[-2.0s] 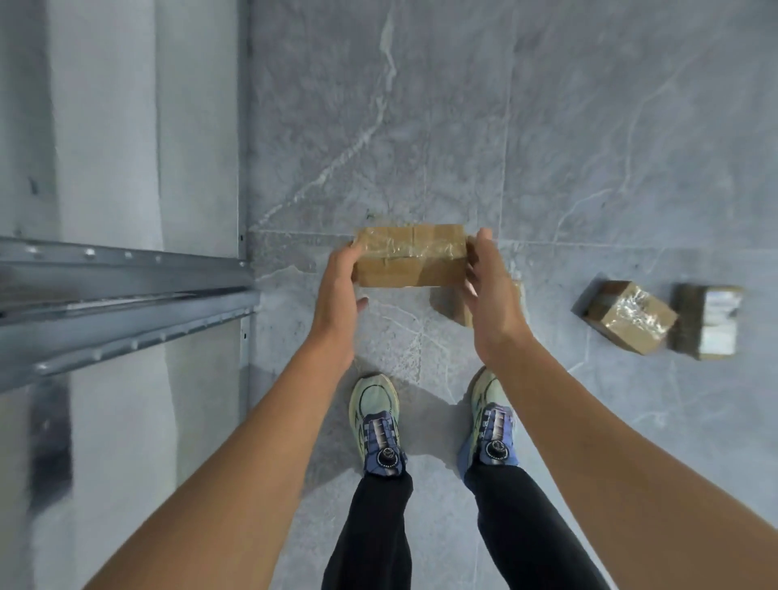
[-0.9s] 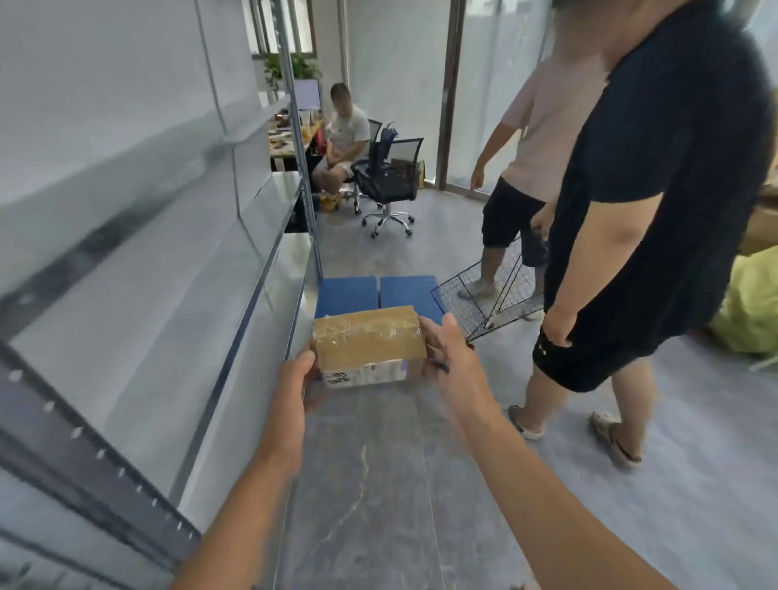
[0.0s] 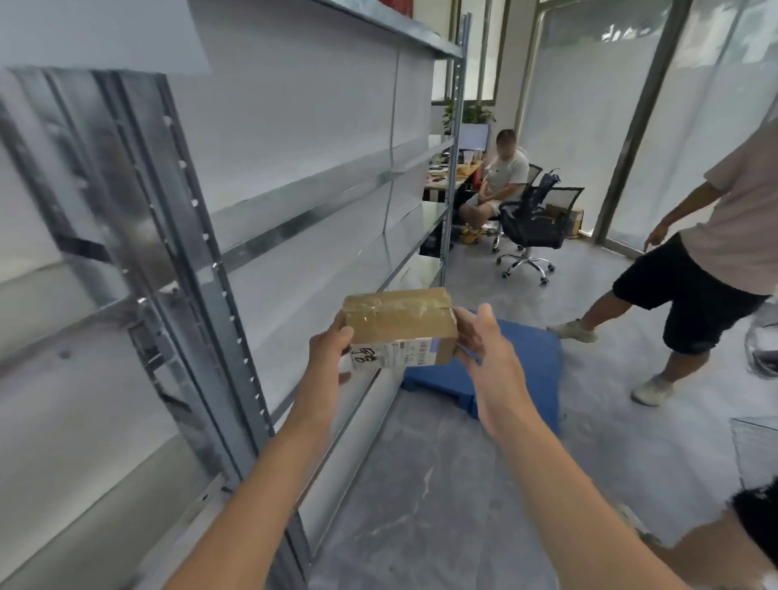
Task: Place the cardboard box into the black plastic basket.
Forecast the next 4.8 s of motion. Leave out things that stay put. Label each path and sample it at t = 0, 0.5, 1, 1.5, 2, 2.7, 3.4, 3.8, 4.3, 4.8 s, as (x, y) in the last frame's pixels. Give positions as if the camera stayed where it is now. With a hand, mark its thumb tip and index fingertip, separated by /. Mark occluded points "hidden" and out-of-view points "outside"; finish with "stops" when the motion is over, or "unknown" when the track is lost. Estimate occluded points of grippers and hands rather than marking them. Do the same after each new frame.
long taped cardboard box: (399, 328) (178, 511) hidden hidden hidden hidden hidden hidden hidden hidden
left hand: (347, 325)/(354, 311) (70, 547)/(115, 479) unknown
right hand: (480, 309)/(442, 311) (314, 379)/(262, 408) unknown

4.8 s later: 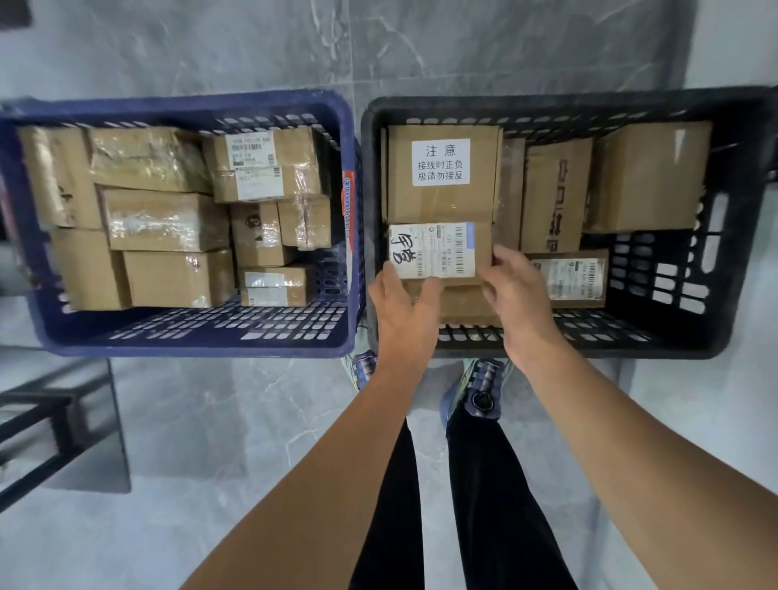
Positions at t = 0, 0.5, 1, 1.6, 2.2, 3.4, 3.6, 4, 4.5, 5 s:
long taped cardboard box: (440, 252) (451, 265) (451, 248) (436, 247) (455, 265) (455, 265) (455, 265) hidden hidden hidden
left hand: (441, 273)/(407, 255) (428, 269)/(395, 253) (433, 264)/(397, 258) (422, 276)/(402, 275) (447, 291)/(437, 285) unknown
right hand: (474, 263)/(479, 244) (509, 262)/(497, 256) (511, 252)/(501, 259) (490, 254)/(485, 258) (528, 249)/(516, 242) unknown

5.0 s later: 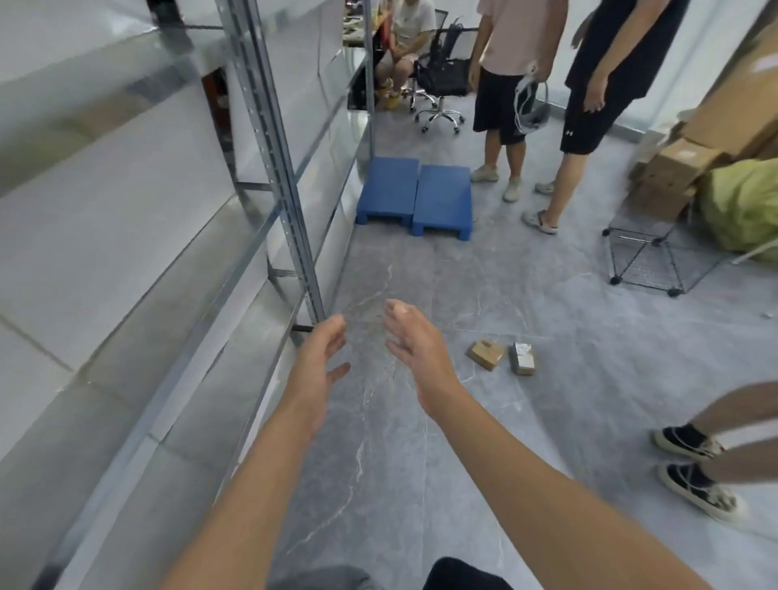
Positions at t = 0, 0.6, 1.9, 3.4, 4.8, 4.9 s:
small cardboard box with white label marked 9500: (423, 340) (423, 340) (423, 340) (438, 214) (386, 76) (378, 86)
left hand: (342, 320)/(355, 317) (406, 281)/(407, 287) (418, 294)/(419, 298) (422, 198)/(434, 203) (368, 59)/(373, 61) (364, 72)/(369, 70)
right hand: (395, 306)/(385, 301) (464, 278)/(458, 279) (445, 295)/(445, 306) (461, 197)/(447, 204) (414, 59)/(394, 64) (403, 67)/(385, 73)

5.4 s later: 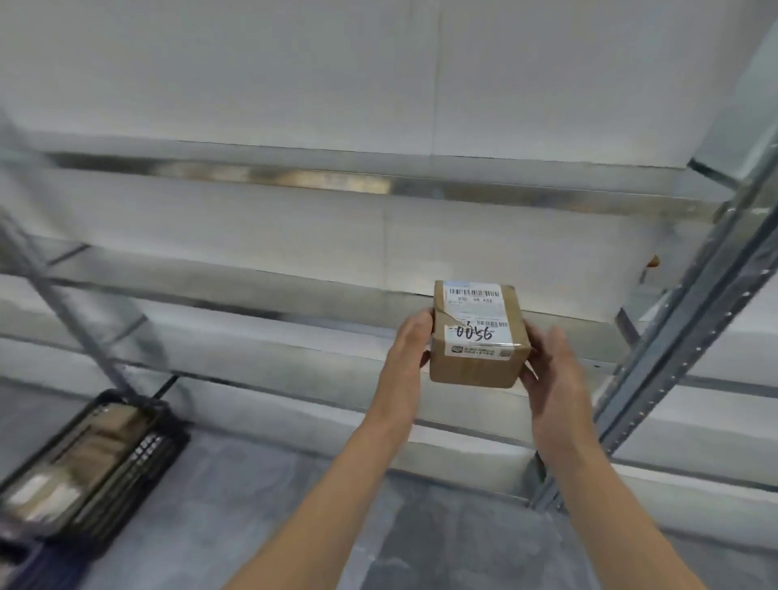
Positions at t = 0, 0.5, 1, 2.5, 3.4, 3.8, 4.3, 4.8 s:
small cardboard box with white label marked 9500: (478, 333) (181, 341) (34, 370) (24, 391) (78, 441) (75, 453) (75, 459) (61, 451)
left hand: (428, 312)/(452, 309) (87, 340)/(119, 331) outside outside (36, 433)/(52, 444) (36, 437)/(52, 455) (42, 444)/(53, 461) (24, 442)/(33, 451)
right hand: (552, 328)/(512, 316) (224, 316)/(182, 322) (74, 329)/(32, 346) (22, 355)/(11, 368) (67, 413)/(73, 424) (64, 426)/(72, 435) (64, 432)/(67, 440) (55, 413)/(67, 421)

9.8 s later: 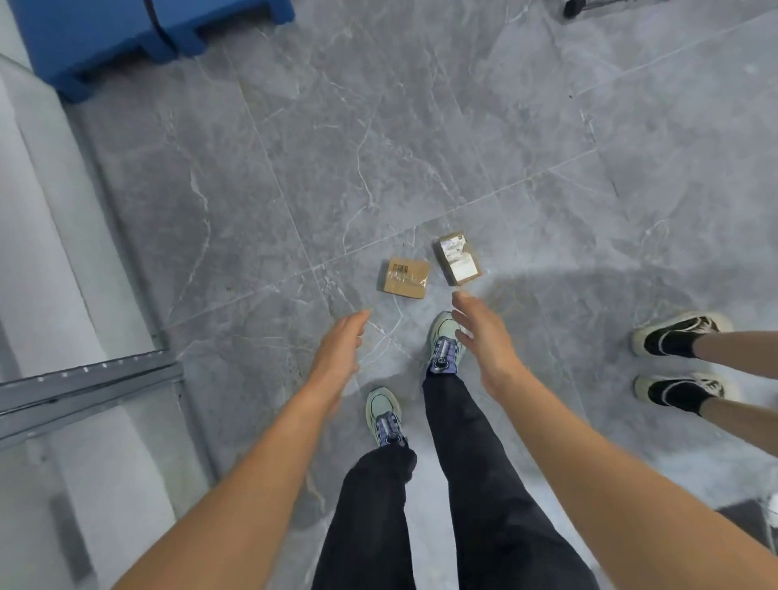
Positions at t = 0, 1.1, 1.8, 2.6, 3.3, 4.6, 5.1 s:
flat taped cardboard box with printed barcode: (406, 277) (408, 277) (396, 173) hidden hidden hidden hidden
left hand: (363, 310)/(366, 312) (399, 257)/(400, 271) (364, 155)/(384, 161) unknown
right hand: (456, 292)/(450, 294) (426, 261)/(416, 273) (434, 148)/(416, 164) unknown

